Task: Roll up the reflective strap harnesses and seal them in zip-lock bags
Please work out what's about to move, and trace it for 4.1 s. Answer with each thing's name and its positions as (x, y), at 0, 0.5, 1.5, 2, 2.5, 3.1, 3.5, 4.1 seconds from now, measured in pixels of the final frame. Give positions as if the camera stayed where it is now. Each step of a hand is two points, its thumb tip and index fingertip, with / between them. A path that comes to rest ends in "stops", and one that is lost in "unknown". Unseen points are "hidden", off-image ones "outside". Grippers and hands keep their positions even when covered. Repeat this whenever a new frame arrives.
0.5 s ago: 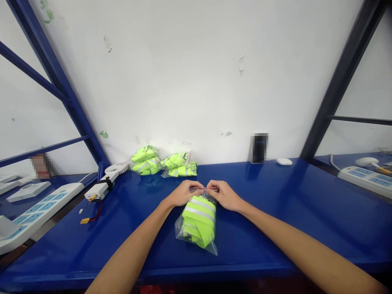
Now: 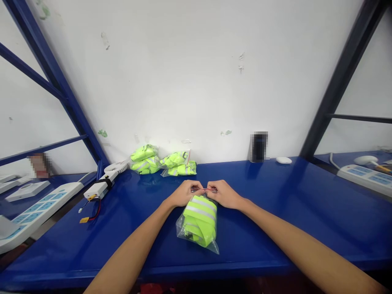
zip-lock bag with neon yellow reflective harness: (199, 220) (200, 217) (194, 222) (194, 229) (197, 212) (196, 195) (191, 193) (186, 193)
left hand: (206, 191)/(204, 195) (203, 188)/(190, 192) (189, 172)/(189, 182) (192, 175)/(194, 181) (187, 171)/(190, 178) (209, 190)/(207, 189) (201, 189)/(199, 191) (208, 188)/(204, 192)
right hand: (207, 191)/(215, 195) (208, 188)/(222, 188) (213, 196)/(205, 192) (210, 200)/(220, 203) (211, 188)/(214, 190) (212, 184)/(212, 191) (213, 188)/(217, 196) (216, 192)/(210, 197)

